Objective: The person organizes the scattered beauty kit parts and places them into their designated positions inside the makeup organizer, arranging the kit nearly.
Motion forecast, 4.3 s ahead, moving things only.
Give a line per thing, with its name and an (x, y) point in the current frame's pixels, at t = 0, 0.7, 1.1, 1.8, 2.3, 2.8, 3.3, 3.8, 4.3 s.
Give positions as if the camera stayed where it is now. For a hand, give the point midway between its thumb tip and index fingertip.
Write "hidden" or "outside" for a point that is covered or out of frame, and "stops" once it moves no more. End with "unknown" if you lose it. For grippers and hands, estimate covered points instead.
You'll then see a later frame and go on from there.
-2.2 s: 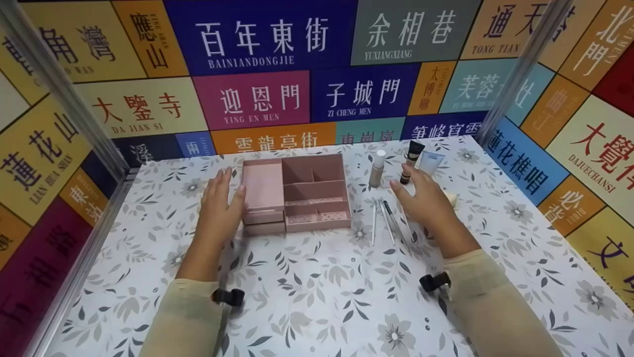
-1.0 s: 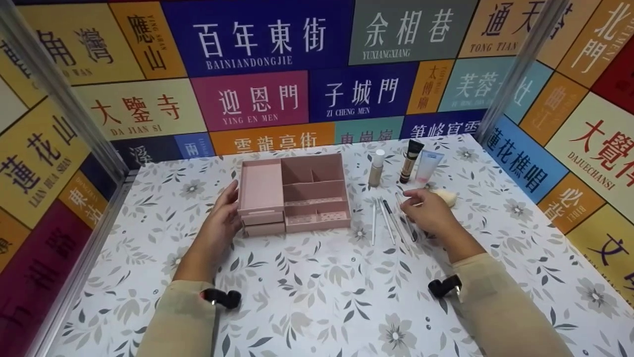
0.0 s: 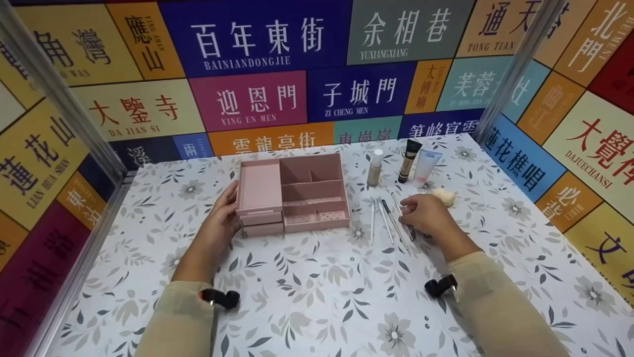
slim pale pink makeup brush: (403, 215) (398, 209) (395, 200) (349, 192) (309, 186) (273, 174) (251, 173) (246, 183) (244, 187)
right hand: (406, 207) (405, 197) (400, 191) (355, 180) (314, 174) (278, 165) (256, 164) (255, 168) (258, 163)

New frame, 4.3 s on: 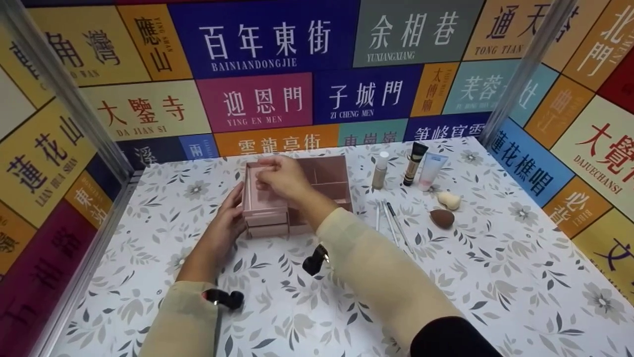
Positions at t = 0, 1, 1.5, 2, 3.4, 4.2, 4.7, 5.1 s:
right hand: (264, 165) (349, 186) (392, 188) (401, 196) (402, 215) (407, 211) (405, 204) (401, 200)

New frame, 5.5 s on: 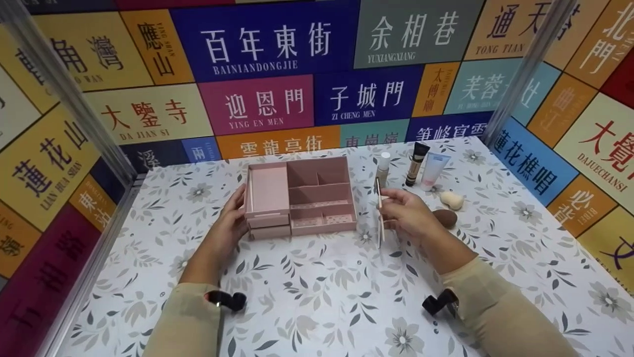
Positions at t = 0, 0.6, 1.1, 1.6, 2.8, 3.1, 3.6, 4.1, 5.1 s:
dark-tipped makeup brush with beige handle: (380, 210) (352, 204) (314, 201) (293, 189) (266, 180) (265, 184) (258, 190) stops
right hand: (385, 195) (355, 191) (318, 186) (296, 175) (271, 170) (270, 171) (272, 168) (292, 172) (396, 184)

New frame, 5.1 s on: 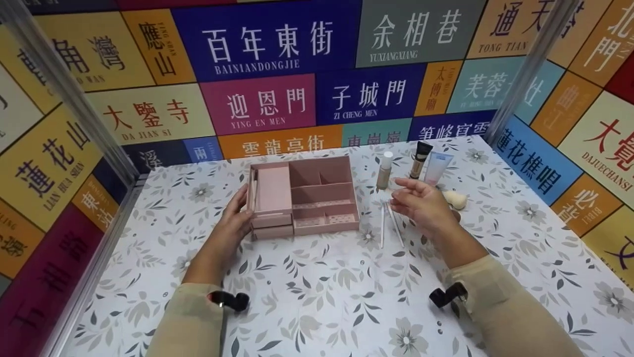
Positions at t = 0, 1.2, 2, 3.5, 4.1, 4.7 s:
white makeup brush with silver ferrule: (396, 226) (396, 226) (396, 224) (395, 205) (368, 208) (320, 189)
right hand: (399, 183) (400, 206) (399, 215) (398, 193) (369, 195) (323, 179)

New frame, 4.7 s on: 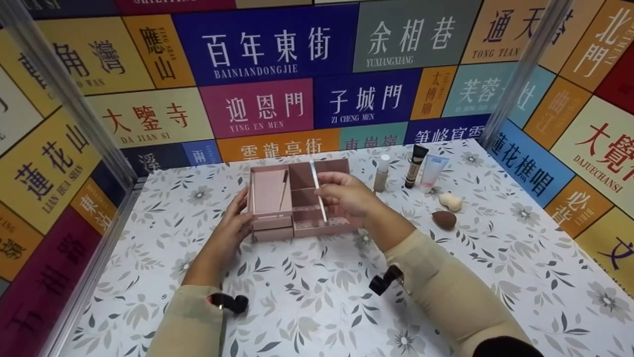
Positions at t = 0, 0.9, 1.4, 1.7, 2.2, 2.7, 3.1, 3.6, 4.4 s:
white makeup brush with silver ferrule: (318, 191) (282, 182) (277, 182) (259, 195) stops
right hand: (321, 181) (288, 172) (283, 171) (285, 172) (287, 172) (304, 176) (361, 183) (389, 194) (389, 204)

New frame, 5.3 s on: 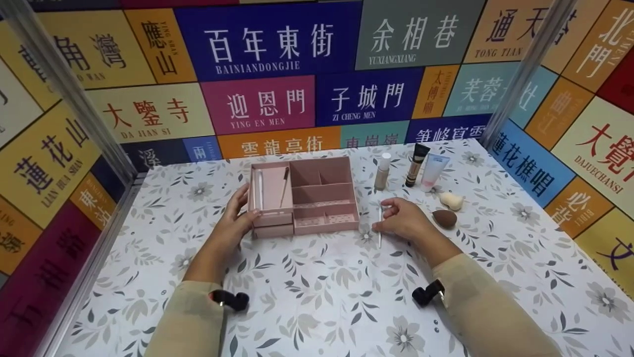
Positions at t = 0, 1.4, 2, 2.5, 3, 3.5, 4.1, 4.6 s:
thin white makeup brush: (379, 226) (389, 214) (384, 210) (362, 205) (327, 188) (300, 181) (289, 181) (286, 184)
right hand: (382, 211) (389, 201) (383, 197) (362, 194) (325, 179) (304, 171) (293, 169) (293, 173)

